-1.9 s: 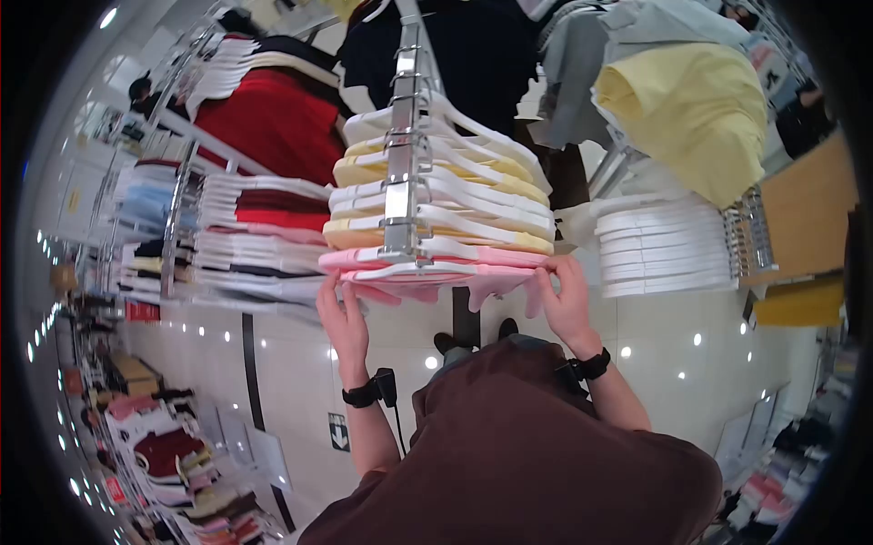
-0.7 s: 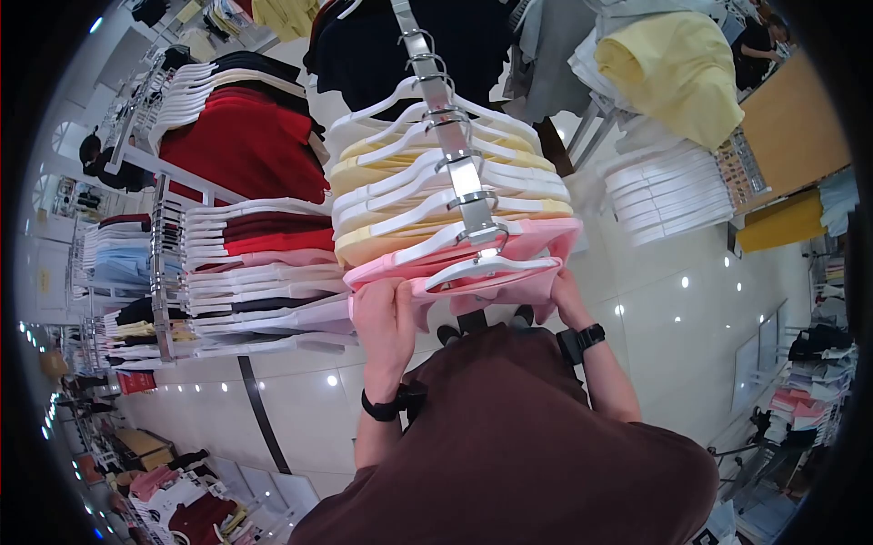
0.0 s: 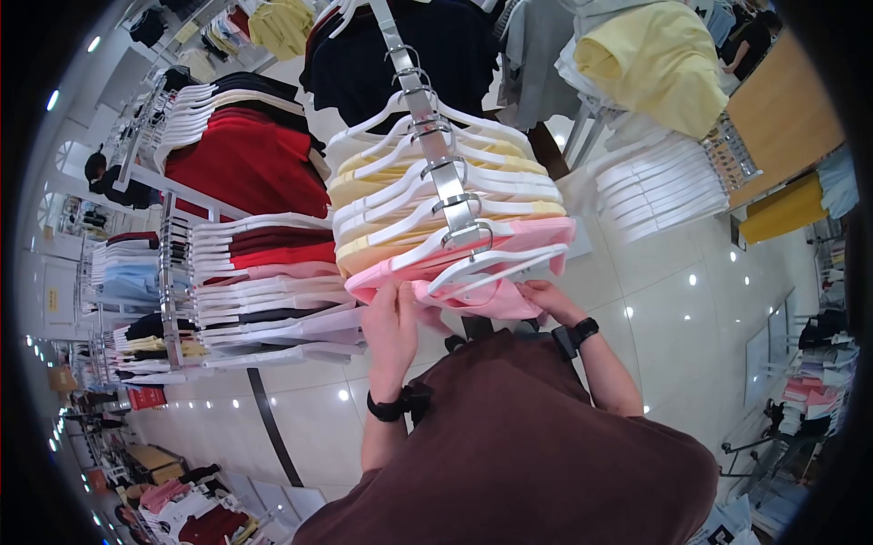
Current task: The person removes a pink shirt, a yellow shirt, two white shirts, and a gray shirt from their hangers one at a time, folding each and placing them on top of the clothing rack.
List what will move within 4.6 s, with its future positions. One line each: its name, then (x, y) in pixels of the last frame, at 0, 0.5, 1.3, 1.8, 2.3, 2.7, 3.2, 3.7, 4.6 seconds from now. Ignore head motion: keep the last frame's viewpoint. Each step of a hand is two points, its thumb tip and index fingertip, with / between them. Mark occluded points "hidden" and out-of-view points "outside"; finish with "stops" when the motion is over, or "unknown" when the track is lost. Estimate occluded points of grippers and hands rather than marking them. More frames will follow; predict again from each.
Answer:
pink shirt: (471, 298) (452, 309) (453, 336) (479, 304) (490, 293) (498, 311) (545, 291) (574, 281) (334, 39)
left hand: (406, 286)/(407, 294) (368, 300)/(378, 306) (389, 358)/(402, 356) (456, 325)/(467, 320) (480, 328)/(478, 296) (471, 319)/(480, 304) (503, 306)/(512, 278) (589, 335)/(616, 307) (238, 100)/(248, 84)
right hand: (517, 286)/(517, 299) (512, 307)/(504, 307) (507, 318)/(509, 335) (473, 328)/(471, 343) (473, 341)/(458, 325) (484, 364)/(463, 335) (507, 348)/(516, 311) (517, 330)/(523, 277) (431, 19)/outside

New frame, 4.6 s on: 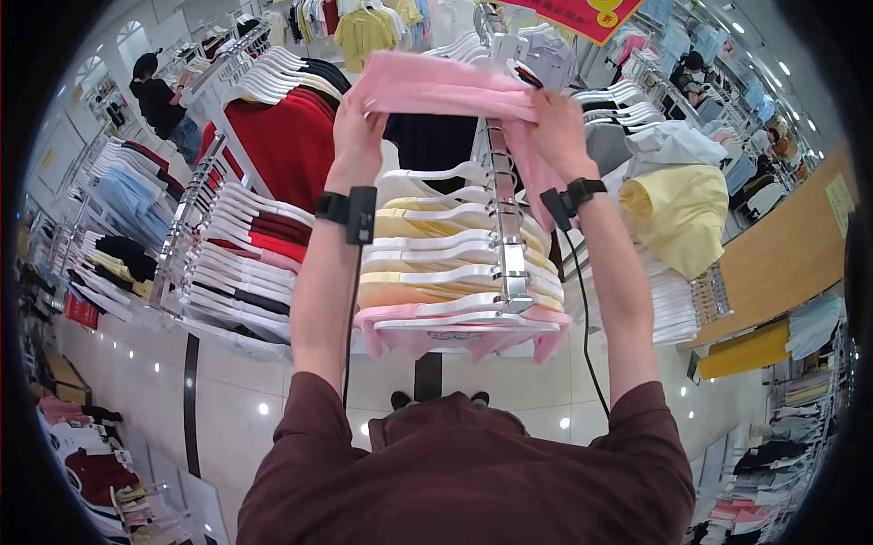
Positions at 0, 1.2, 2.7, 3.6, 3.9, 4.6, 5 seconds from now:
pink shirt: (450, 90) (450, 126) (473, 161) stops
pink shirt: (457, 334) (457, 334) (457, 334) (458, 354) (468, 358) (477, 363) (464, 371)
left hand: (353, 94)/(365, 85) (373, 131)/(382, 127) (419, 282)/(412, 251) (423, 331)/(420, 325) (445, 327)/(438, 328) (444, 337)/(436, 344) (409, 345)/(411, 332)
right hand: (535, 117)/(531, 94) (507, 183)/(512, 177) (549, 345)/(567, 320) (564, 329)/(545, 326) (548, 341)/(537, 336) (504, 358)/(488, 364) (494, 375)/(485, 374)

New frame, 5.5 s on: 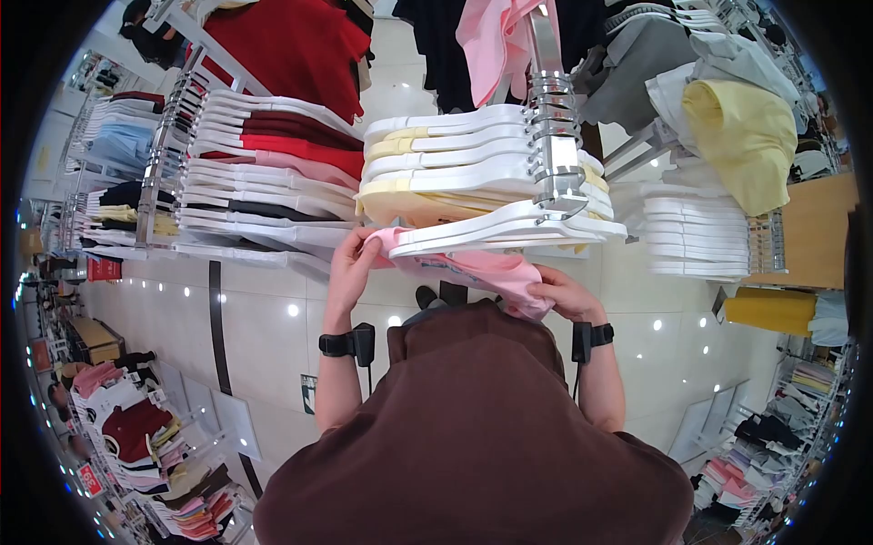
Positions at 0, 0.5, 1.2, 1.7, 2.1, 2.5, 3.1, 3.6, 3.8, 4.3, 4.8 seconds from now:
pink shirt: (477, 270) (464, 308) (449, 275) (446, 257) (472, 265) (525, 281) (708, 244) outside outside (515, 9) (515, 9)
white plastic hanger: (525, 232) (525, 232) (525, 232) (525, 232) (525, 232) (525, 232) (525, 232) (525, 232) (525, 232) (525, 232) (500, 222)
left hand: (377, 239)/(384, 237) (407, 347)/(408, 349) (451, 308)/(457, 283) (447, 309)/(458, 287) (490, 303)/(495, 280) (576, 327)/(597, 288) (453, 261)/(467, 217) (428, 283)/(436, 251) (412, 276)/(418, 248) (388, 226)/(385, 205) (421, 229)/(410, 214)
right hand: (529, 284)/(513, 273) (529, 342)/(523, 337) (451, 328)/(449, 305) (461, 310)/(454, 279) (496, 297)/(513, 284) (522, 359)/(521, 317) (821, 283)/(812, 226) outside (486, 15)/outside (616, 156)/(606, 150) (559, 236)/(577, 216)

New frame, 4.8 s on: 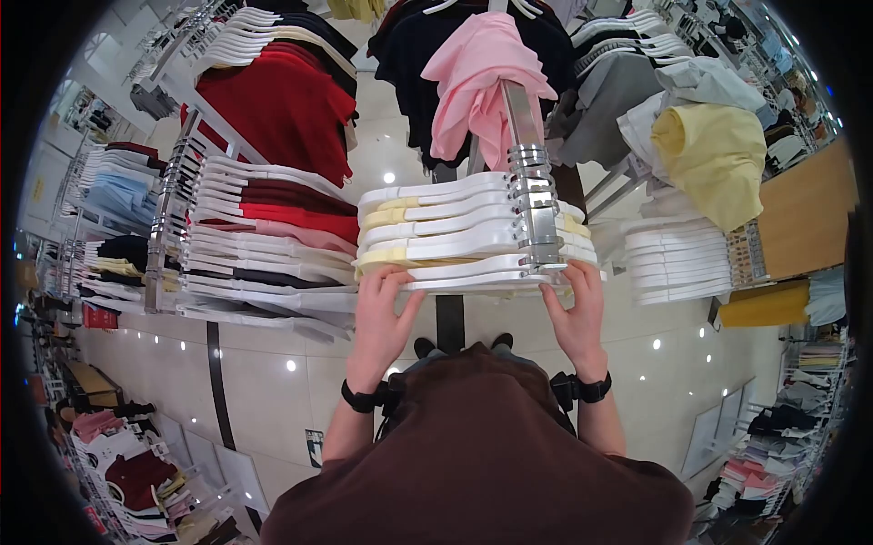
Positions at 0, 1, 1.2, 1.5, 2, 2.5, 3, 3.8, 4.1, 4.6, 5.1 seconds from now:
yellow shirt: (464, 270) (464, 270) (464, 270) (464, 270) (464, 270) (464, 270) (469, 285) (491, 295) (513, 307) (486, 325) (471, 343)
white plastic hanger: (491, 281) (625, 294) (744, 226) (605, 137) (501, 156) (485, 149) stops
left hand: (420, 295)/(408, 281) (395, 302)/(393, 278) (392, 300)/(389, 275) (385, 298)/(383, 275) (383, 302)/(373, 280) (376, 265)/(370, 253) (397, 280)/(396, 275) (402, 281)/(396, 282) (410, 292)/(413, 292) (382, 278)/(388, 286) (400, 351)/(409, 345)
right hand: (547, 288)/(561, 269) (743, 309)/(755, 286) (817, 277)/(823, 261) (656, 135)/(647, 112) (548, 169)/(545, 145) (573, 265)/(573, 254) (564, 273)/(570, 260) (584, 271)/(567, 278) (554, 286)/(545, 293) (530, 334)/(526, 327) (539, 347)/(528, 337)

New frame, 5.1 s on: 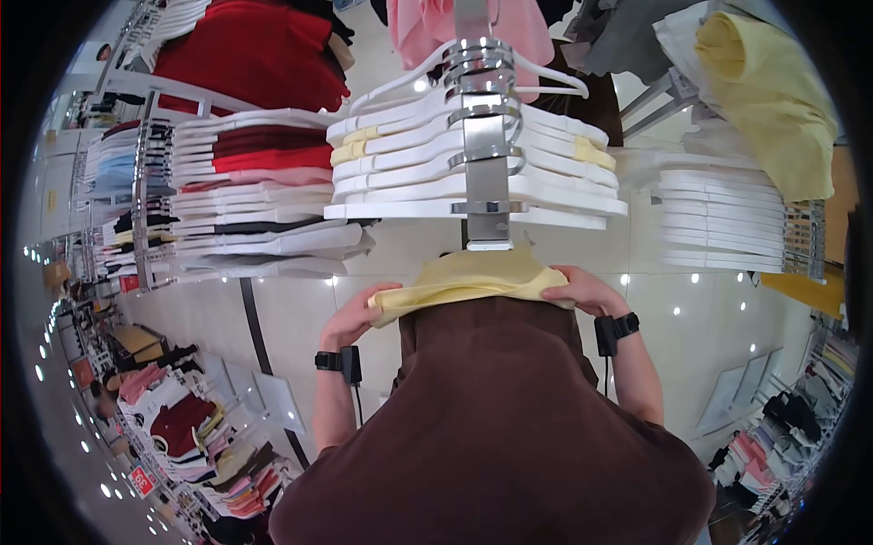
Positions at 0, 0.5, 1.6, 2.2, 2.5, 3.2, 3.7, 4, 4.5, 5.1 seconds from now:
yellow shirt: (471, 279) (470, 280) (442, 306) (438, 272) (486, 292) hidden outside stops
white shirt: hidden hidden (469, 212) (469, 212) (469, 212) (469, 212) (469, 212) (469, 212) (493, 203) (498, 221)
left hand: (380, 295)/(395, 284) (435, 294)/(444, 288) (382, 368)/(370, 338) (393, 328)/(390, 305) (494, 412)/(508, 384) (383, 316)/(382, 286) (332, 267)/(326, 245) (336, 204)/(333, 195) (348, 217)/(356, 209) (391, 218)/(393, 224)
right hand: (542, 295)/(534, 277) (512, 288)/(500, 299) (400, 344)/(402, 333) (422, 361)/(432, 336) (472, 361)/(479, 332) unknown

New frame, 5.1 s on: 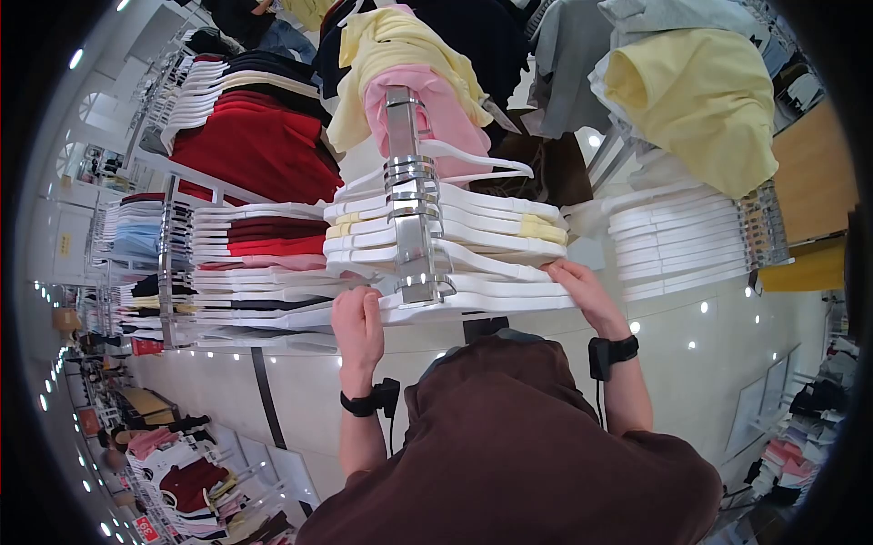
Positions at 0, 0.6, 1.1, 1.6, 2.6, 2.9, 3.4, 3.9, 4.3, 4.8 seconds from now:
white shirt: (471, 290) (464, 283) (463, 283) (473, 294) (478, 354) (480, 356) (478, 359) (463, 345) (425, 341) (399, 386)
left hand: (372, 294)/(375, 299) (337, 272)/(328, 251) (354, 284)/(357, 268) (362, 290)/(364, 277) (400, 390)/(411, 372) (404, 370)/(411, 369) (405, 377)/(409, 383) (431, 365)/(438, 349) (424, 412)/(424, 366) (383, 411)/(351, 373)
right hand: (550, 270)/(541, 278) (557, 268)/(540, 272) (570, 254)/(551, 254) (521, 279)/(520, 263) (544, 365)/(539, 358) (533, 341)/(534, 348) (540, 344)/(533, 349) (470, 347)/(464, 346) (428, 362)/(422, 350) (375, 393)/(368, 394)

